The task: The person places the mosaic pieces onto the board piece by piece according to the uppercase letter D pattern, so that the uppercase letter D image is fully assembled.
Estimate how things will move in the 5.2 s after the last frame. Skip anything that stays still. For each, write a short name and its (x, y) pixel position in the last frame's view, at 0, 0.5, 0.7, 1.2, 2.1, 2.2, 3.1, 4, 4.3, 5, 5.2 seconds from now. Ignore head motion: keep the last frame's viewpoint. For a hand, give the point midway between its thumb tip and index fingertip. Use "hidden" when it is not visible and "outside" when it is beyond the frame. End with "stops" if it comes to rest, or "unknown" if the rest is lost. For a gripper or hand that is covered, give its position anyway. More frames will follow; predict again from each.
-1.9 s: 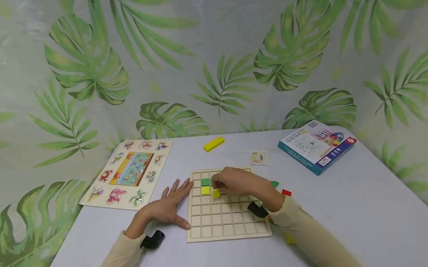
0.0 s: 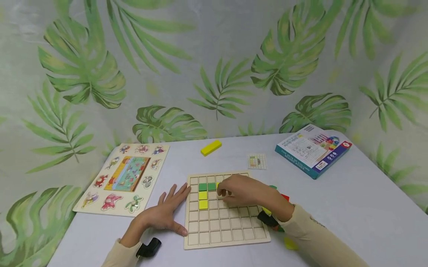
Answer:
yellow square tile: (267, 209) (267, 209) (267, 209) (267, 209) (266, 208) (266, 206) (236, 200) (210, 207) (207, 213) (203, 216) (203, 216)
right hand: (223, 197) (251, 193) (258, 195) (266, 207) (267, 209) (268, 209) (238, 200) (213, 207) (209, 213) (206, 215) (206, 216)

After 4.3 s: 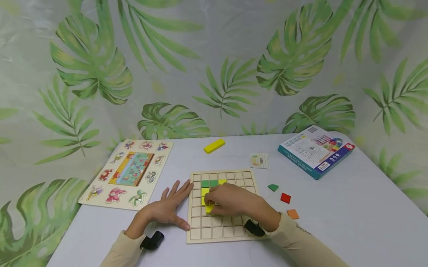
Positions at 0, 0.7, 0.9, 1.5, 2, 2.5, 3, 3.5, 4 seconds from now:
right hand: (212, 209) (208, 212) (208, 212) (208, 211) (208, 211) (215, 208) (243, 209) (268, 214) (288, 221)

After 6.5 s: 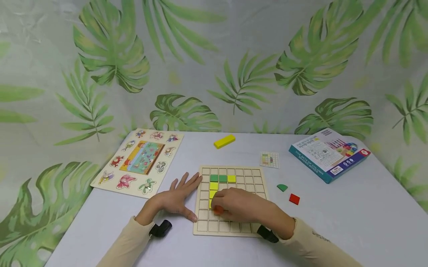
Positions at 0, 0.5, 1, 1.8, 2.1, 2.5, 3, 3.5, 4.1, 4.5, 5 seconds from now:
right hand: (219, 212) (217, 214) (216, 216) (217, 217) (223, 217) (238, 215) (261, 215) (279, 222) (282, 226) stops

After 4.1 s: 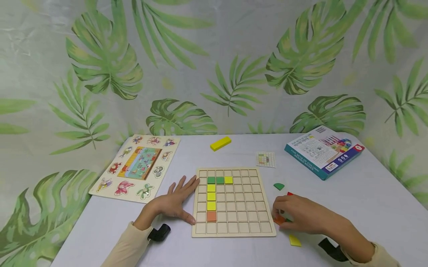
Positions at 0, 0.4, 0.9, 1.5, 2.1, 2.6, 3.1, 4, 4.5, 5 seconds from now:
orange square tile: (279, 220) (278, 220) (279, 221) (279, 221) (279, 221) (279, 220) (279, 218) (243, 210) (227, 211) (224, 216)
right hand: (279, 224) (279, 224) (282, 224) (282, 223) (281, 224) (280, 224) (280, 221) (245, 210) (230, 212) (226, 216)

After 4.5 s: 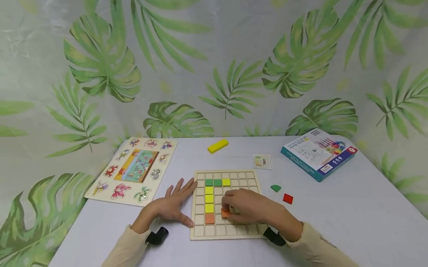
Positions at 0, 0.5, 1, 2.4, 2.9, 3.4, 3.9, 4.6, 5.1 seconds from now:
yellow quarter-circle tile: (292, 241) (292, 241) (292, 241) (292, 241) (291, 240) (291, 240) (280, 227) (257, 213) (241, 215)
right hand: (228, 214) (224, 218) (223, 219) (272, 220) (290, 242) (289, 241) (278, 229) (257, 212) (243, 213)

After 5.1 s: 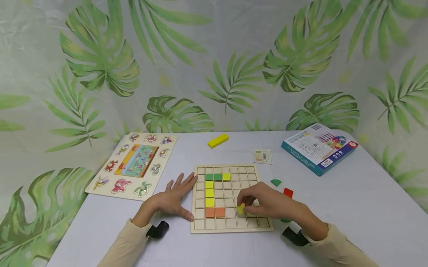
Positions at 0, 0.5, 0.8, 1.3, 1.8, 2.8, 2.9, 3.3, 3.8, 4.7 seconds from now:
yellow quarter-circle tile: (241, 209) (234, 209) (231, 212) stops
green quarter-circle tile: (286, 220) (286, 220) (286, 220) (286, 220) (286, 220) (286, 220) (286, 220) (285, 218) (286, 217) (265, 202)
right hand: (243, 208) (236, 210) (233, 211) (233, 212) (232, 210) (270, 206) (274, 207) (283, 216) (284, 218) (264, 201)

